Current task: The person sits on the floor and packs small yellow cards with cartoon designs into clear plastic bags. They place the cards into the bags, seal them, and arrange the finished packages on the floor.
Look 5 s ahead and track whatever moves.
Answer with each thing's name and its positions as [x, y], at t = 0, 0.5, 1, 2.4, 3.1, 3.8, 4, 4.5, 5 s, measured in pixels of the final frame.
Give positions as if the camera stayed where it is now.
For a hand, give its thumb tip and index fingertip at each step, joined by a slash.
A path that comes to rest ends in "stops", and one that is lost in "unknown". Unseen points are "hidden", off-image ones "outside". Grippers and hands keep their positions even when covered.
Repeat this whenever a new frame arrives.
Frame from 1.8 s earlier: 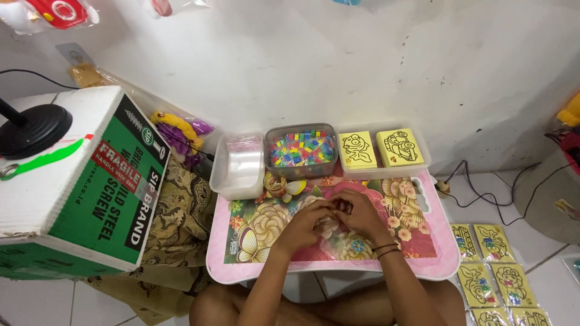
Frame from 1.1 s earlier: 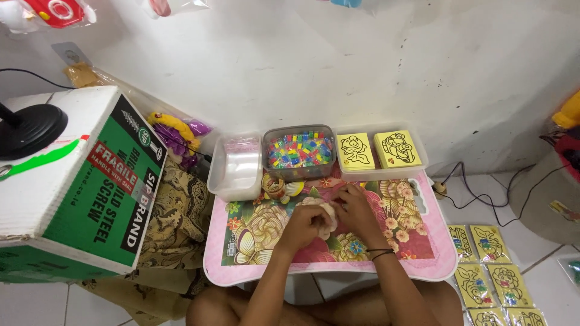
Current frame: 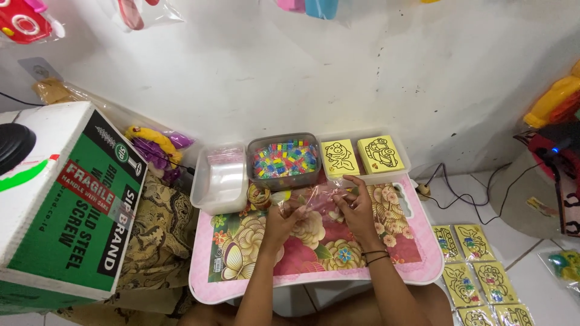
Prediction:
left hand: [303, 209]/[305, 207] [298, 205]/[299, 206] [299, 204]/[296, 202] [293, 203]/[295, 201] [291, 201]/[293, 201] [299, 205]/[297, 204] [304, 209]/[300, 210] [299, 206]/[298, 210] [297, 204]/[296, 209]
right hand: [335, 197]/[346, 176] [339, 192]/[336, 197] [340, 193]/[335, 193] [336, 201]/[332, 210] [338, 199]/[332, 181] [340, 195]/[330, 185] [342, 195]/[331, 184] [359, 190]/[354, 181] [375, 152]/[369, 150]

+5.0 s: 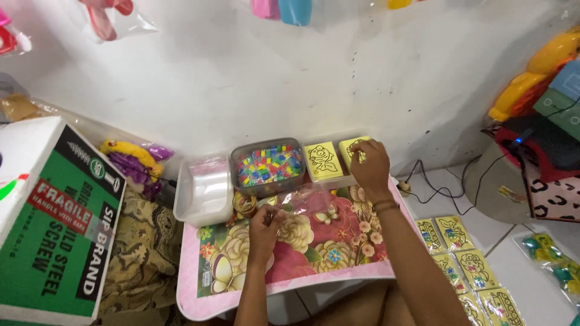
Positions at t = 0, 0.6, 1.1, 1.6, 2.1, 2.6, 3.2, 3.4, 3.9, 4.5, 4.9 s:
yellow card with car drawing: [357, 151] [362, 145] [362, 152] [354, 177] [339, 191] [341, 193] [340, 198] [339, 199] [330, 202] [324, 208] [315, 210]
right hand: [356, 154]/[350, 152] [352, 161]/[355, 157] [370, 148]/[365, 139] [361, 179]/[358, 166] [344, 197]/[353, 177] [350, 195]/[355, 176] [350, 197]/[353, 176] [349, 197]/[351, 177] [344, 198]/[343, 179] [329, 211]/[332, 185] [329, 207]/[331, 184]

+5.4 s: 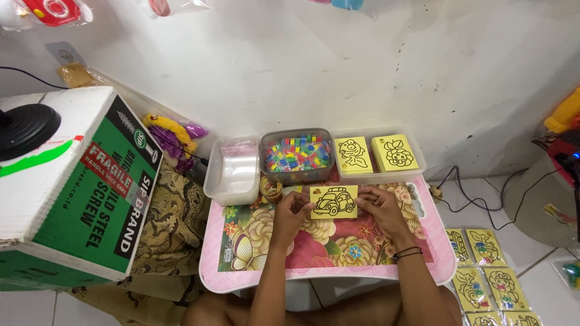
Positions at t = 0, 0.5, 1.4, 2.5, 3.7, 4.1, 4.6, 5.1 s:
yellow card with car drawing: [334, 202] [330, 201] [321, 201] [319, 200] [321, 202] stops

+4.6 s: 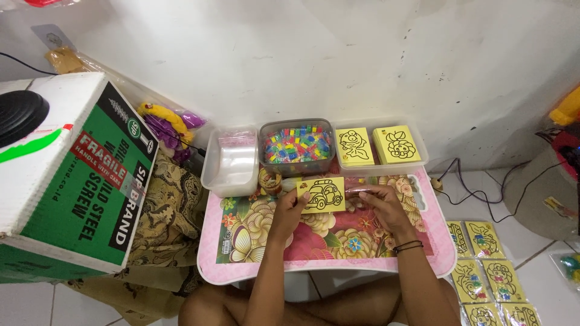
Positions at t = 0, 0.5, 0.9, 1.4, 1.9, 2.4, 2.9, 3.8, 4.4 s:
left hand: [305, 194]/[313, 194] [305, 195]/[312, 195] [309, 192]/[314, 201] [312, 190]/[308, 208] [308, 193]/[314, 201] [308, 192]/[315, 198] [307, 193]/[314, 202] [306, 194]/[313, 201] [299, 192]/[306, 197]
right hand: [359, 195]/[352, 188] [354, 200]/[347, 189] [353, 203]/[347, 188] [353, 202]/[348, 189] [353, 203]/[346, 188] [355, 202]/[348, 188] [353, 203]/[347, 189] [360, 193]/[356, 173] [387, 181]/[379, 172]

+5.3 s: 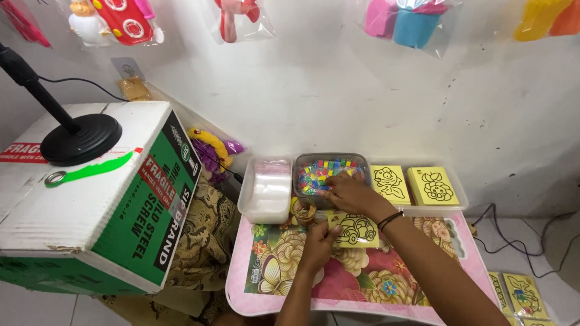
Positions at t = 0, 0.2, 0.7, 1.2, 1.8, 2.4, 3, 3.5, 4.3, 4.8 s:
small multicolored packet: hidden hidden [372, 186] [411, 223] [413, 235] [411, 235] [408, 235] [377, 236] [366, 231] [367, 239]
right hand: [321, 193]/[333, 197] [324, 194]/[327, 194] [375, 193]/[377, 166] [421, 226]/[422, 220] [409, 239]/[409, 233] [405, 242]/[407, 238] [419, 240]/[417, 230] [387, 241]/[383, 228] [381, 234]/[388, 226] [381, 238]/[387, 222]

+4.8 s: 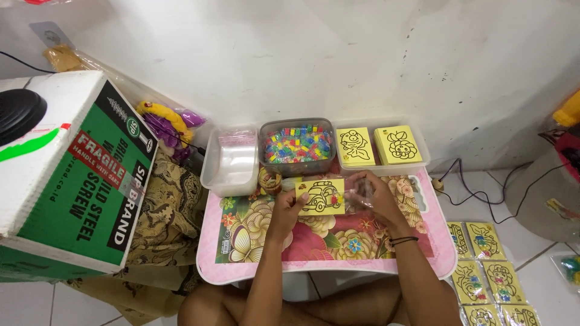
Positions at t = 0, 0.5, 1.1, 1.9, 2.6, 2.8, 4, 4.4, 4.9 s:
clear plastic bag: [333, 196] [342, 202] [340, 201] [343, 203] stops
yellow card with car drawing: [320, 197] [329, 203] [327, 201] [330, 202] stops
left hand: [306, 193]/[309, 205] [315, 205]/[321, 205] [319, 206]/[318, 199] [320, 208]/[322, 204] stops
right hand: [346, 197]/[351, 181] [343, 205]/[345, 204] [345, 208]/[344, 200] [343, 206]/[343, 198] [346, 211]/[343, 198] [347, 211]/[344, 198] [341, 214]/[341, 199] [340, 201]/[345, 202] [345, 204]/[345, 196]

